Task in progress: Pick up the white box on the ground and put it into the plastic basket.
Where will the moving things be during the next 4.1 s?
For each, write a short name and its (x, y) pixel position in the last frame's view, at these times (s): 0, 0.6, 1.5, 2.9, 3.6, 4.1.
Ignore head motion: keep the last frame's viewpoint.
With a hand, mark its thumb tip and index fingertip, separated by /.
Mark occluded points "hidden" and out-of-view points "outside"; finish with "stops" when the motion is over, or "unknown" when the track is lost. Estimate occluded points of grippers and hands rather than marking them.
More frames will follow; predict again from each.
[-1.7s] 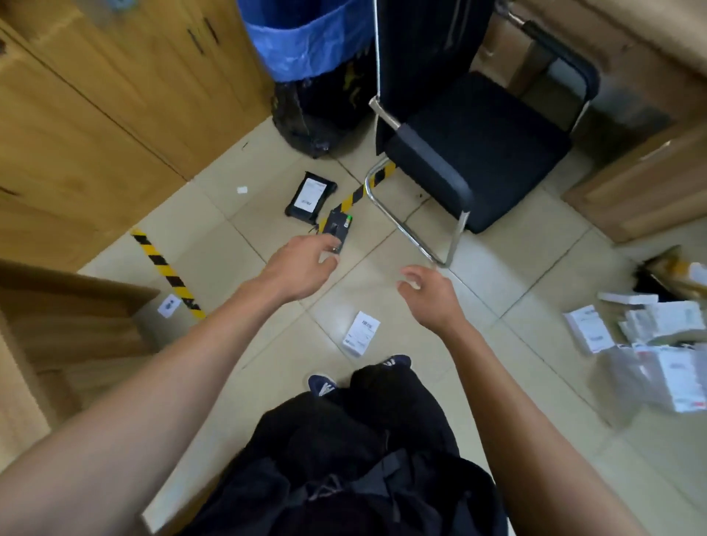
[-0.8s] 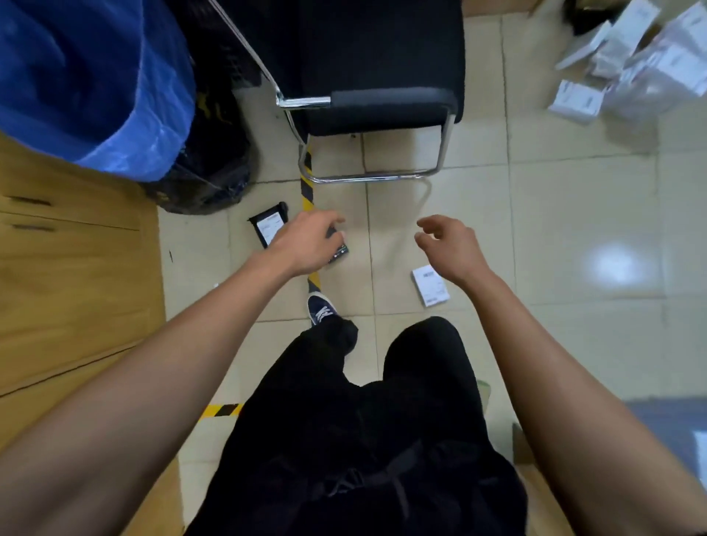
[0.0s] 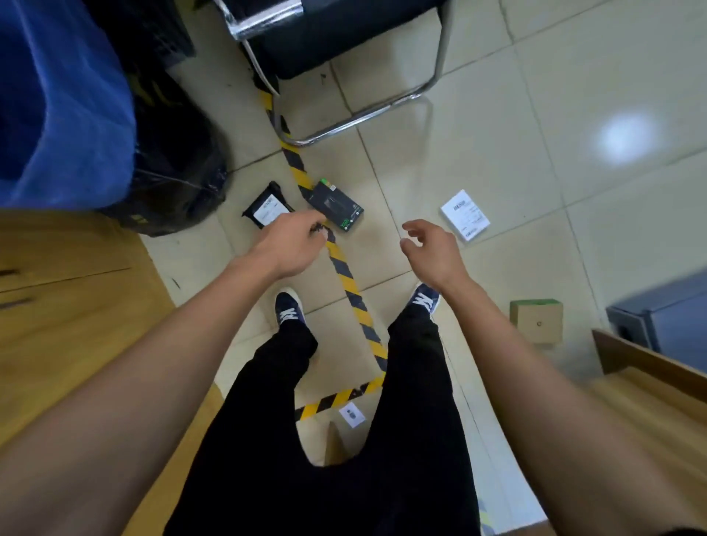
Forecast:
black box with green accents: (336, 204) (336, 204) (339, 203) (406, 216) (405, 208) (392, 209)
left hand: (320, 230)/(322, 221) (322, 230)/(324, 220) (361, 223)/(355, 204) (403, 230)/(402, 207) (392, 218)/(401, 195) (381, 215)/(386, 197)
right hand: (406, 242)/(404, 228) (354, 245)/(359, 229) (389, 244)/(393, 230) (407, 254)/(408, 248) (416, 241)/(419, 229) (423, 231)/(430, 221)

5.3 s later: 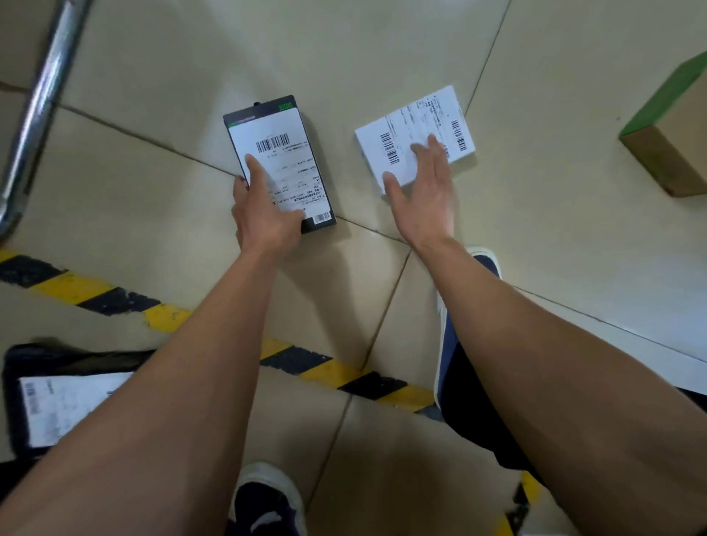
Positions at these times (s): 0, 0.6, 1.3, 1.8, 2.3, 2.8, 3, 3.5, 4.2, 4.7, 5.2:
black box with green accents: (279, 166) (283, 164) (275, 68) hidden hidden hidden hidden hidden hidden hidden hidden
white box: (415, 138) (401, 144) (431, 71) hidden hidden hidden hidden hidden hidden hidden hidden
left hand: (297, 212)/(243, 155) (326, 215)/(278, 175) (345, 151)/(257, 83) unknown
right hand: (393, 174)/(419, 144) (365, 194)/(395, 152) (384, 147)/(421, 106) unknown

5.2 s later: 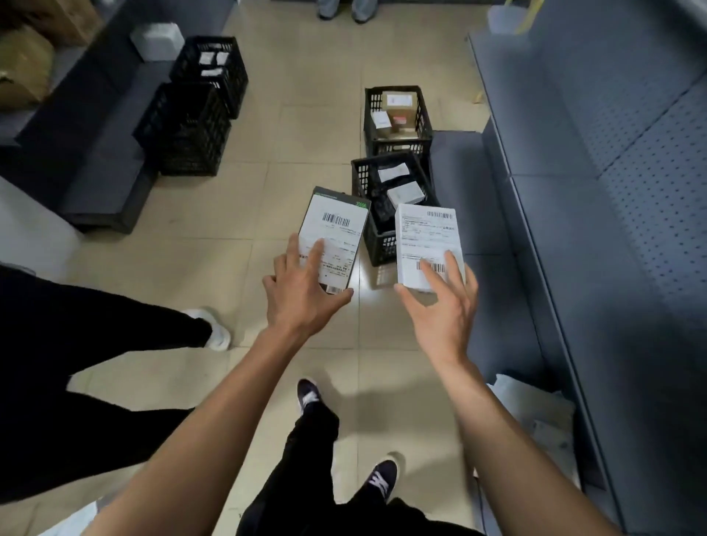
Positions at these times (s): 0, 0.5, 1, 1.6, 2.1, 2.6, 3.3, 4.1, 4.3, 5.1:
black box with green accents: (333, 239) (368, 190) (405, 170) (411, 162) (422, 187) (407, 223) (408, 237) (388, 250) stops
white box: (429, 248) (444, 193) (463, 164) (463, 151) (445, 167) (422, 206) (409, 214) (407, 210) (404, 205) (402, 226)
left hand: (352, 290)/(319, 240) (370, 199)/(355, 163) (407, 167)/(404, 129) (412, 147)/(413, 113) (407, 163)/(417, 145) (397, 205)/(406, 192) (396, 227)/(404, 213) (388, 208)/(392, 210) (388, 200)/(392, 202) (382, 199)/(387, 202)
right hand: (399, 287)/(421, 266) (413, 217)/(435, 204) (436, 176)/(455, 173) (437, 156)/(454, 157) (419, 166)/(435, 170) (402, 204)/(414, 210) (392, 211)/(403, 218) (389, 207)/(400, 214) (387, 202)/(399, 209) (383, 225)/(398, 227)

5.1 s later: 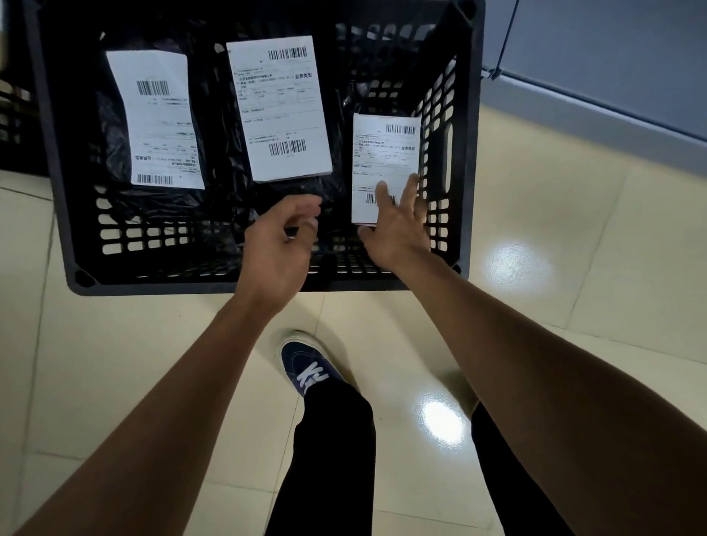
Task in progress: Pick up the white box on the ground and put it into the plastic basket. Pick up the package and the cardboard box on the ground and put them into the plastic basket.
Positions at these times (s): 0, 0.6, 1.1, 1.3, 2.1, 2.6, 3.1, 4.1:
white box: (386, 168) (386, 150) (405, 131) (405, 131) (405, 131) hidden hidden hidden
left hand: (306, 221)/(319, 203) (315, 222)/(326, 204) (449, 218)/(426, 165) outside unknown
right hand: (367, 230)/(382, 182) (385, 217)/(388, 159) (568, 225)/(591, 143) outside unknown

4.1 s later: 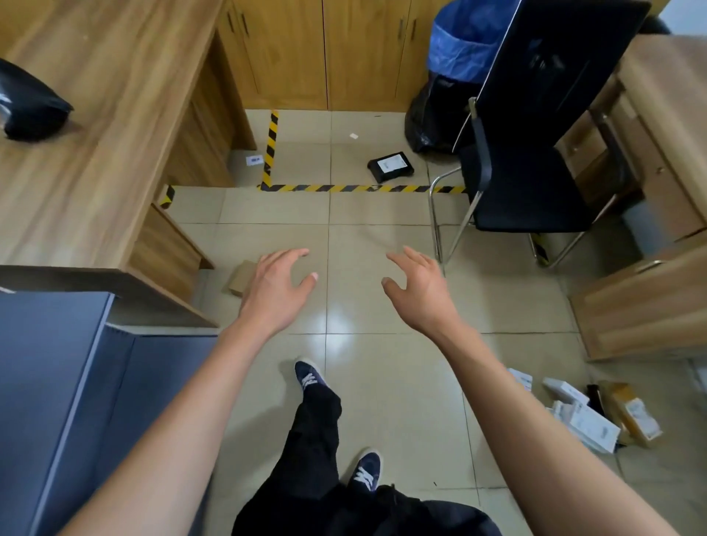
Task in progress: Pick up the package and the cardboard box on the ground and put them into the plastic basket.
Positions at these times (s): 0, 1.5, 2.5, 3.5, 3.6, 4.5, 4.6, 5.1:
left hand: (311, 272)/(305, 249) (369, 27)/(371, 24) (423, 37)/(431, 42) (392, 82)/(397, 90) (394, 84)/(399, 93) (381, 139)/(382, 141) (380, 145)/(381, 145) (384, 160)/(379, 158)
right hand: (387, 279)/(392, 253) (418, 48)/(416, 48) (434, 68)/(438, 75) (381, 105)/(384, 113) (379, 106)/(383, 114) (369, 145)/(372, 150) (370, 150)/(373, 154) (370, 163)/(374, 167)

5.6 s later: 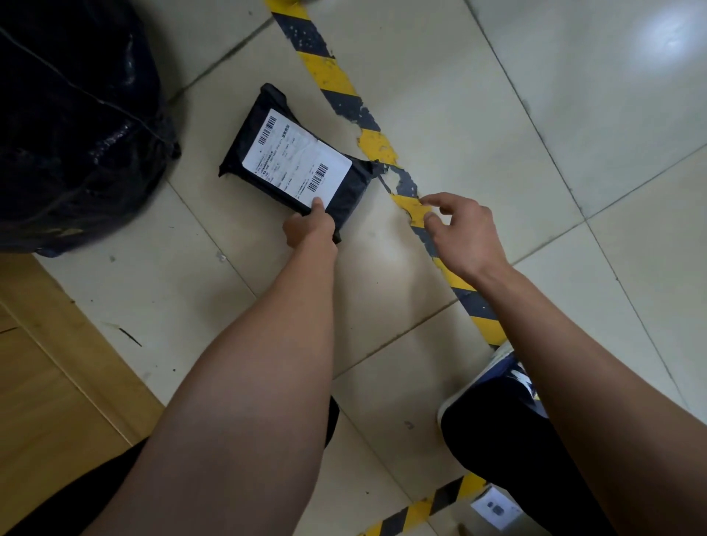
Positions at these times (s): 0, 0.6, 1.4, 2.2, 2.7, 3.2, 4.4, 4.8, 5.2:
black plastic mailer package: (298, 161) (367, 80) outside outside outside outside outside outside outside
left hand: (321, 200)/(313, 218) (344, 156)/(337, 165) outside outside outside outside outside outside outside
right hand: (433, 214)/(422, 199) (533, 194)/(514, 175) outside outside outside outside outside outside outside

